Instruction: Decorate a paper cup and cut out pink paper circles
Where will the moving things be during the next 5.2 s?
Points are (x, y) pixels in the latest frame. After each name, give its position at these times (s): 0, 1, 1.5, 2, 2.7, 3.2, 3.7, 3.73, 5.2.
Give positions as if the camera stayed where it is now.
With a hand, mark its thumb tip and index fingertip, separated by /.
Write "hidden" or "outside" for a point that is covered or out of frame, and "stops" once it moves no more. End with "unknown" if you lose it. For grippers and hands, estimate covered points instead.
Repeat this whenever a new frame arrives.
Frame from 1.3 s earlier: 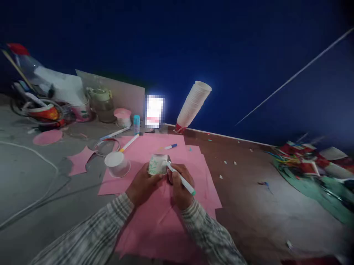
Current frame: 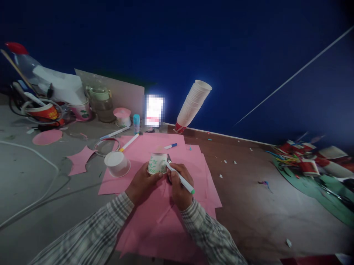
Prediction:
white marker with green end: (181, 178) (178, 178) (178, 181) (176, 182) (180, 181) (178, 182) (175, 183) (175, 183) (177, 187)
right hand: (175, 171)/(169, 166) (171, 171)/(165, 167) (171, 173)/(165, 166) (168, 174)/(163, 169) (173, 175)/(167, 169) (171, 176)/(166, 170) (167, 176)/(162, 170) (167, 176)/(162, 170) (169, 178)/(162, 173)

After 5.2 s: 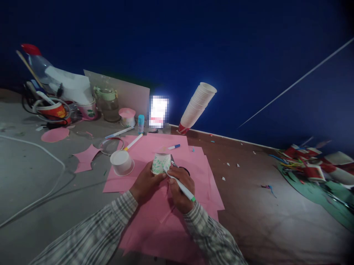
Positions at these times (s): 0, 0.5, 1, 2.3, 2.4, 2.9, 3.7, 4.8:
white marker with green end: (181, 187) (183, 183) (183, 184) (185, 179) (184, 177) (179, 175) (173, 174) (195, 181)
left hand: (169, 173)/(164, 165) (169, 173)/(164, 166) (168, 172)/(164, 166) (167, 172)/(164, 163) (166, 172)/(165, 163) (162, 172)/(162, 158) (158, 169)/(156, 167) (153, 166)/(149, 163)
right hand: (173, 178)/(167, 173) (176, 175)/(171, 170) (176, 176)/(170, 170) (180, 173)/(182, 161) (179, 171)/(182, 159) (173, 172)/(178, 158) (169, 172)/(171, 157) (199, 181)/(185, 166)

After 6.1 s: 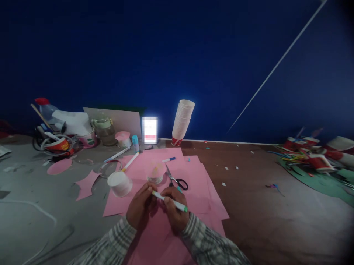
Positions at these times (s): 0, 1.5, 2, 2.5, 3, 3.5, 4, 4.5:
white marker with green end: (170, 202) (169, 170) stops
white marker with blue end: (167, 160) (166, 160) (171, 140) (143, 186) (136, 180) (138, 183) (164, 203) (185, 170)
blue marker cap: (173, 158) hidden hidden hidden hidden (176, 177) (171, 177) hidden
yellow marker cap: (154, 193) hidden (175, 160) stops
left hand: (156, 187)/(155, 192) (153, 186)/(147, 170) (149, 185)/(146, 175) (154, 192)/(158, 189) (140, 186)/(143, 192) (141, 186)/(148, 197) (167, 206)/(169, 221) (151, 185)/(145, 171)

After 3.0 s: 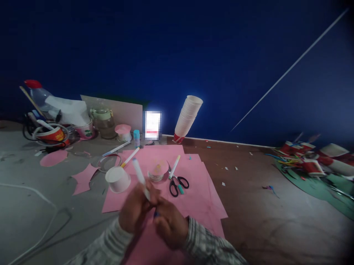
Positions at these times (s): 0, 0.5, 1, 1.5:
white marker with blue end: (141, 179) (146, 183) (171, 203) (191, 170)
left hand: (145, 185)/(147, 190) (147, 185)/(153, 197) (173, 206)/(172, 221) (152, 182)/(146, 168)

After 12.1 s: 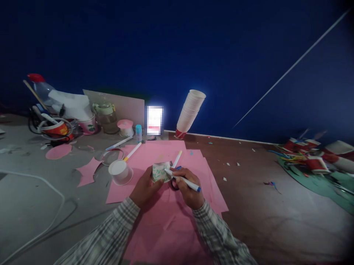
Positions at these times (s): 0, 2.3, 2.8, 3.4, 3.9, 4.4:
white marker with blue end: (185, 180) (186, 182) (185, 181) (183, 182) (181, 182) (194, 174)
right hand: (178, 176)/(173, 175) (179, 177)/(174, 175) (176, 178)/(172, 177) (175, 178)/(170, 178) (173, 179)/(168, 178) (187, 169)/(183, 162)

